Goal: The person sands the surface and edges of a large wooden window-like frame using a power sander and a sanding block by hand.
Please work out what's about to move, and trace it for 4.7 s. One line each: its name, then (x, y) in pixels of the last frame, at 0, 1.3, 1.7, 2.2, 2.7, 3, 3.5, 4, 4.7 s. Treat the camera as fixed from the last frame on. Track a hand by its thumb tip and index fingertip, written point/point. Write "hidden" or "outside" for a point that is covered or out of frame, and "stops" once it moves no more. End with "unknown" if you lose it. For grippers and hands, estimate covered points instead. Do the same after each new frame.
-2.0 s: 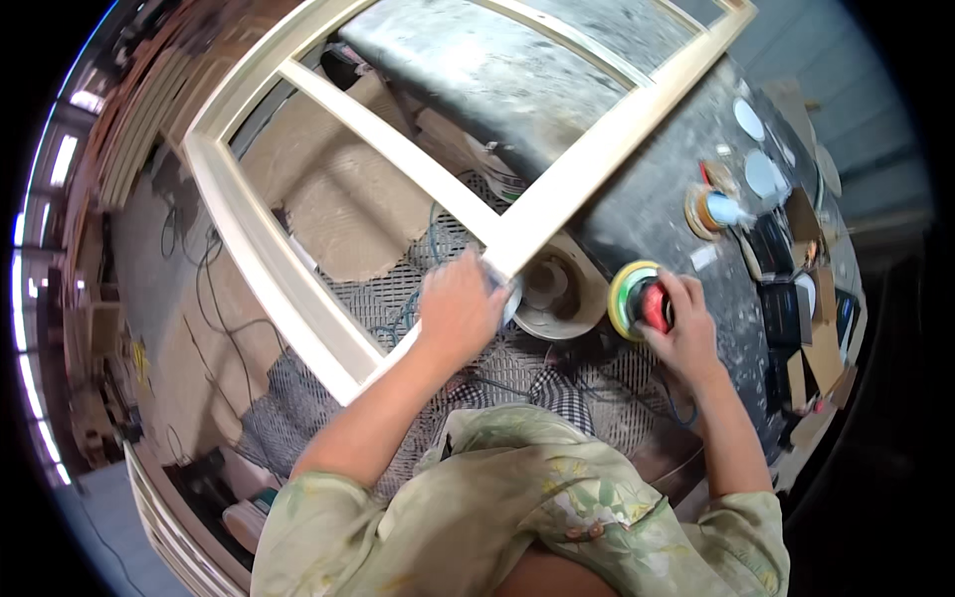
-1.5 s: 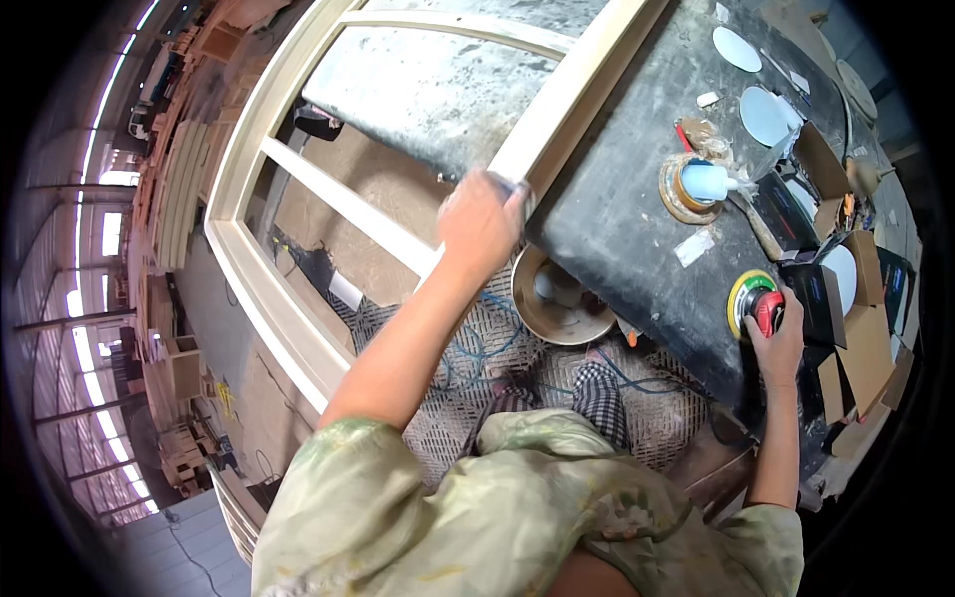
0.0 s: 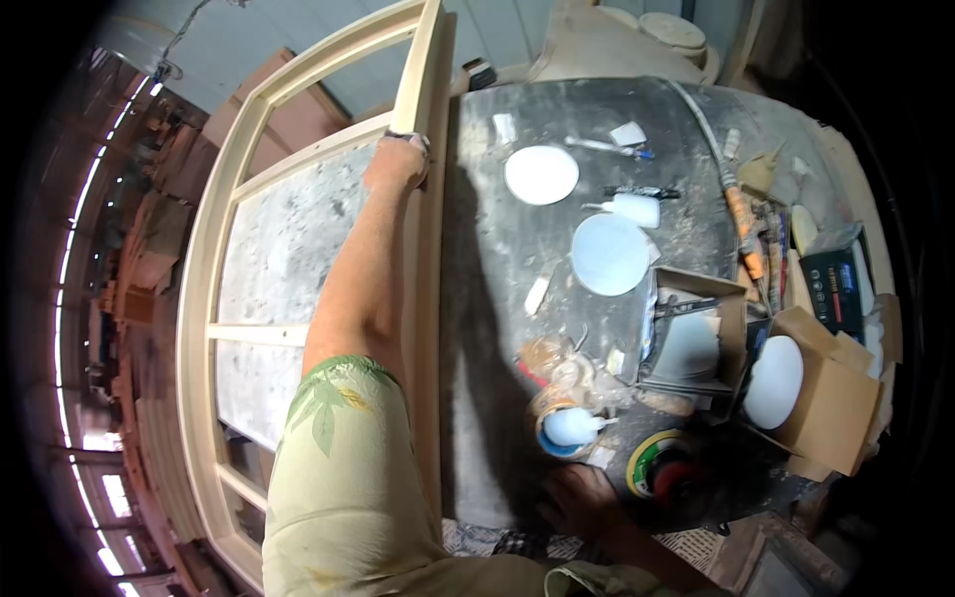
purple hand sanding pad: (407, 145) outside outside outside outside (393, 577) (403, 588) (404, 540) (412, 566)
left hand: (419, 143)/(388, 158) outside outside outside outside (422, 569)/(388, 573) (424, 588)/(390, 592) (424, 545)/(382, 538) (414, 571)/(377, 554)
right hand: (544, 505)/(547, 481) outside outside outside (418, 556)/(380, 542) (383, 519)/(393, 498) (417, 560)/(386, 545) (427, 467)/(389, 452) (389, 287)/(423, 253)

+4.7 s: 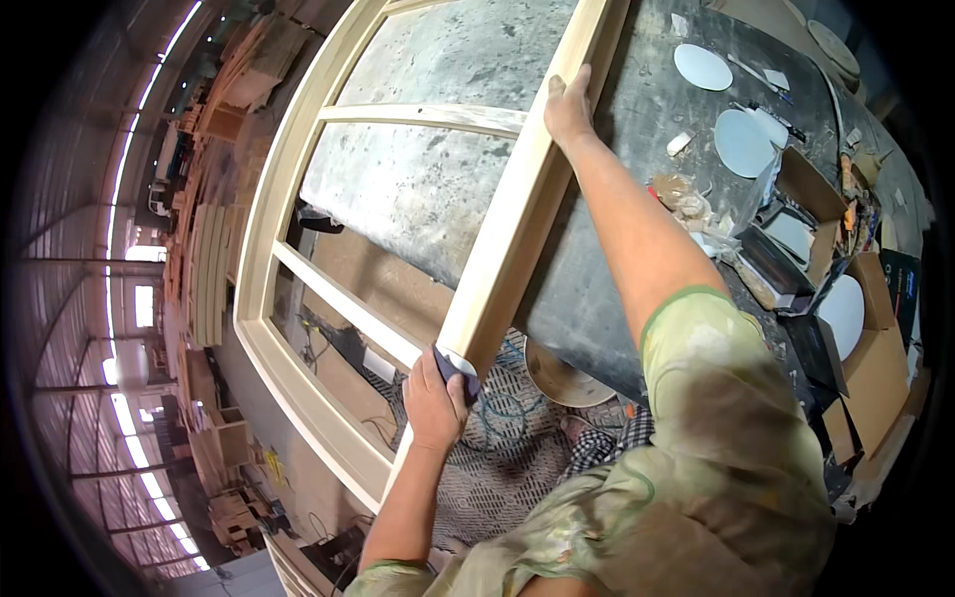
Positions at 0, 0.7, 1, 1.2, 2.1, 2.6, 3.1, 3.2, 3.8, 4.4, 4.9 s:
purple hand sanding pad: (457, 372) (495, 262) (406, 479) (413, 536) (434, 486) (373, 414) (363, 403) (399, 441) (376, 405) (329, 358) (307, 334)
left hand: (456, 378)/(426, 348) (500, 286)/(462, 262) (421, 482)/(389, 470) (412, 535)/(396, 534) (424, 495)/(430, 484) (368, 420)/(384, 413) (361, 410)/(374, 404) (387, 439)/(392, 427) (364, 400)/(372, 394) (320, 359)/(331, 355) (299, 336)/(310, 334)
right hand: (548, 90)/(581, 81) (516, 185)/(546, 148) (502, 335)/(477, 325) (504, 419)/(479, 426) (470, 464)/(447, 471) (328, 446)/(324, 416) (340, 444)/(330, 417) (340, 444)/(328, 413) (320, 420)/(310, 384) (303, 401)/(297, 369) (289, 381)/(282, 351)

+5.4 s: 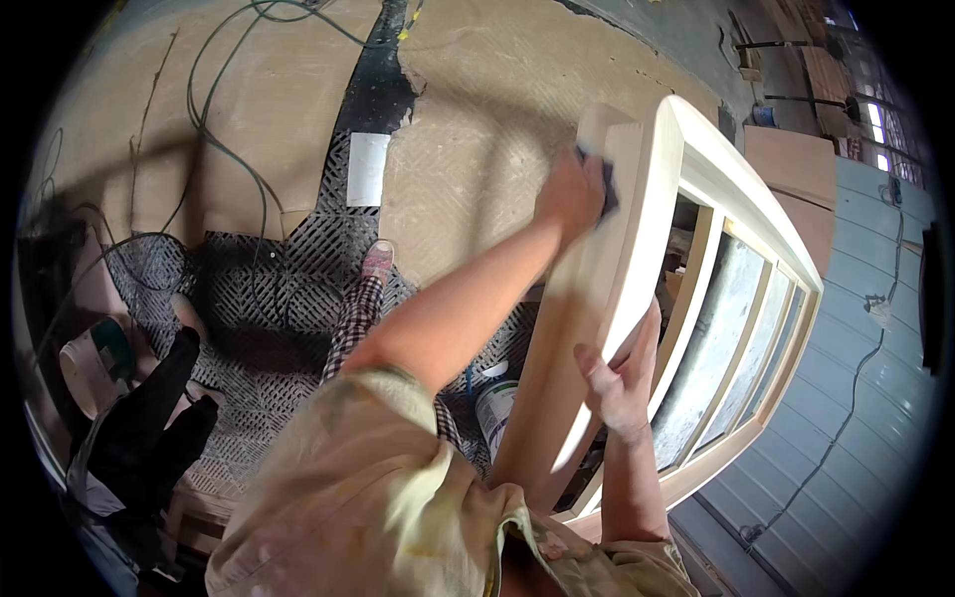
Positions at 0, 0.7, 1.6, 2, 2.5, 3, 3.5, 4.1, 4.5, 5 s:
purple hand sanding pad: (600, 185) (602, 191) (602, 140) (579, 139) (590, 172) (681, 209) (697, 212) (712, 236) (727, 229) (734, 233)
left hand: (596, 161)/(578, 159) (605, 158)/(579, 136) (631, 136)/(612, 143) (625, 135)/(597, 148) (622, 162)/(602, 168) (689, 197)/(663, 202) (693, 212)/(683, 211) (718, 233)/(701, 224) (731, 230)/(726, 216) (730, 232)/(739, 228)
right hand: (589, 354)/(638, 282) (595, 355)/(641, 290) (587, 344)/(619, 277) (735, 179)/(730, 197) (727, 194)/(723, 213) (715, 183)/(717, 217) (732, 183)/(747, 223) (720, 192)/(732, 245) (714, 178)/(731, 234) (723, 180)/(726, 237)

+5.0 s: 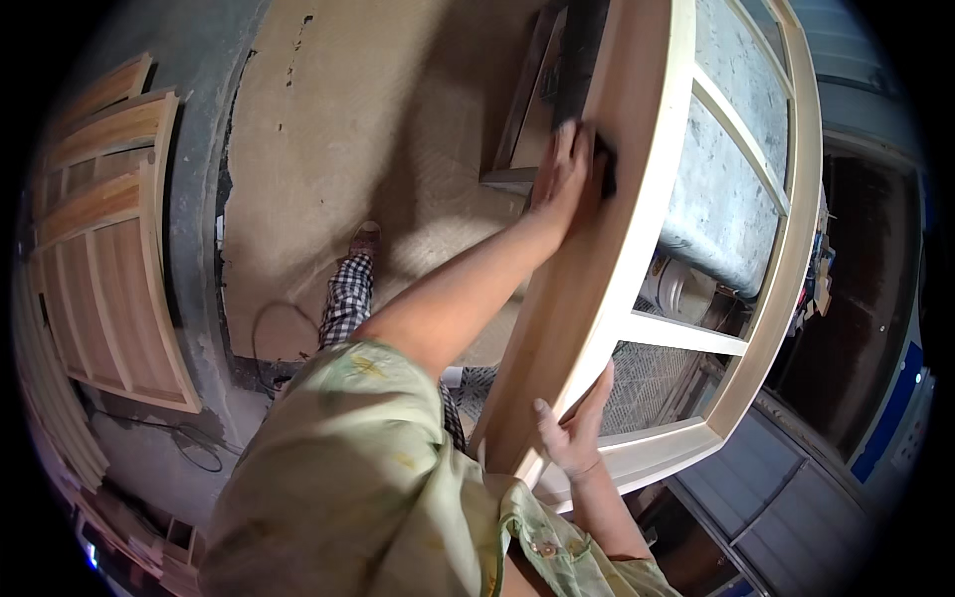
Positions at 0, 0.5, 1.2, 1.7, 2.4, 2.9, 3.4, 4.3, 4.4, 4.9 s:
purple hand sanding pad: (598, 161) (602, 250) (644, 114) (615, 185) (638, 139) (630, 34) outside outside outside outside
left hand: (594, 172)/(592, 141) (608, 215)/(604, 205) (647, 78)/(645, 93) (628, 136)/(621, 122) (638, 93)/(635, 105) (640, 23)/(646, 37) outside outside outside outside
right hand: (544, 400)/(604, 343) (608, 272)/(678, 225) (602, 286)/(670, 238) (601, 292)/(664, 244) (604, 287)/(663, 244) (634, 176)/(665, 157) outside/(704, 7) outside stops

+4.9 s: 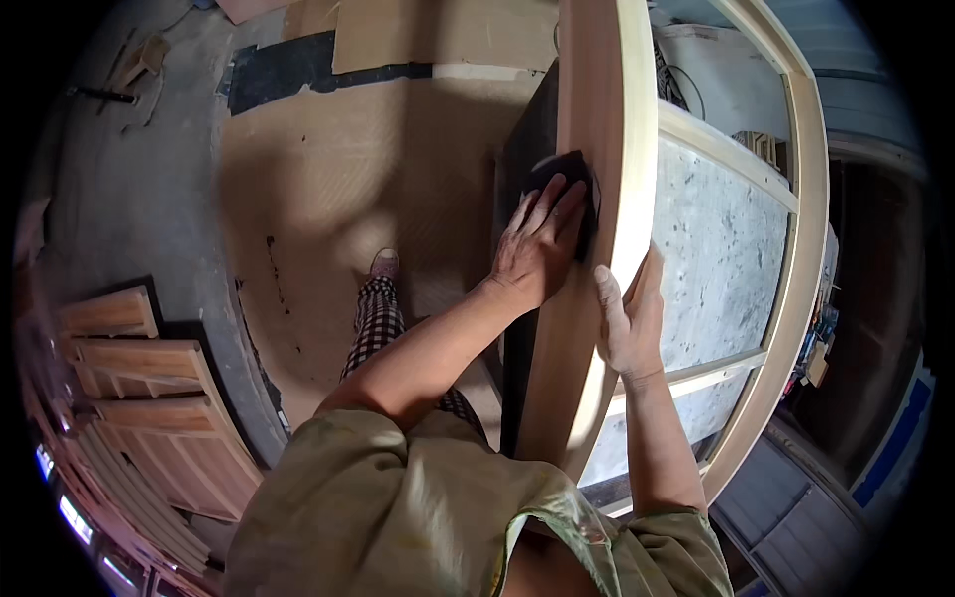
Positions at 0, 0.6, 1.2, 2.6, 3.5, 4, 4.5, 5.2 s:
purple hand sanding pad: (567, 197) outside outside hidden outside outside outside outside
left hand: (560, 236)/(581, 202) (563, 43)/(571, 8) outside outside outside outside outside outside
right hand: (601, 269)/(642, 230) (601, 95)/(647, 72) (600, 69)/(630, 52) (591, 199)/(634, 174) (603, 160)/(633, 126) (610, 175)/(629, 147) (579, 140)/(621, 106) (597, 240)/(584, 253)

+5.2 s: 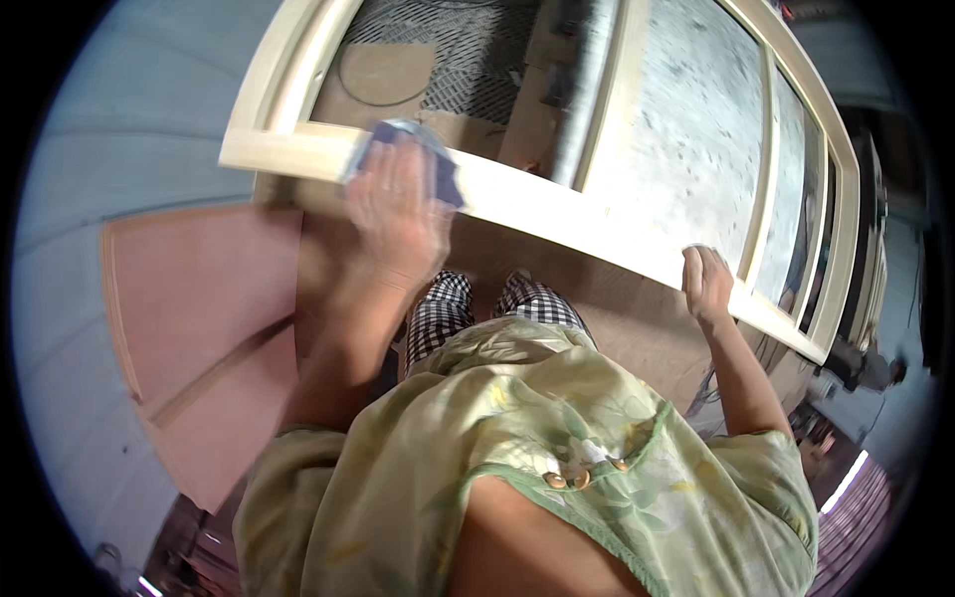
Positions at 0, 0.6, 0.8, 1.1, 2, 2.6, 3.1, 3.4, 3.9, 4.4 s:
purple hand sanding pad: (413, 164) (716, 292) (641, 253) (336, 146) outside outside outside outside outside outside
left hand: (444, 195)/(419, 144) (710, 313)/(720, 272) (634, 281)/(649, 226) (346, 176)/(331, 115) outside outside outside outside outside outside
right hand: (692, 255)/(688, 254) (740, 286)/(738, 277) (745, 295)/(743, 286) (744, 291)/(744, 282) (608, 230)/(609, 231) (321, 22)/outside (304, 31)/(381, 2) (333, 48)/(376, 35) outside outside

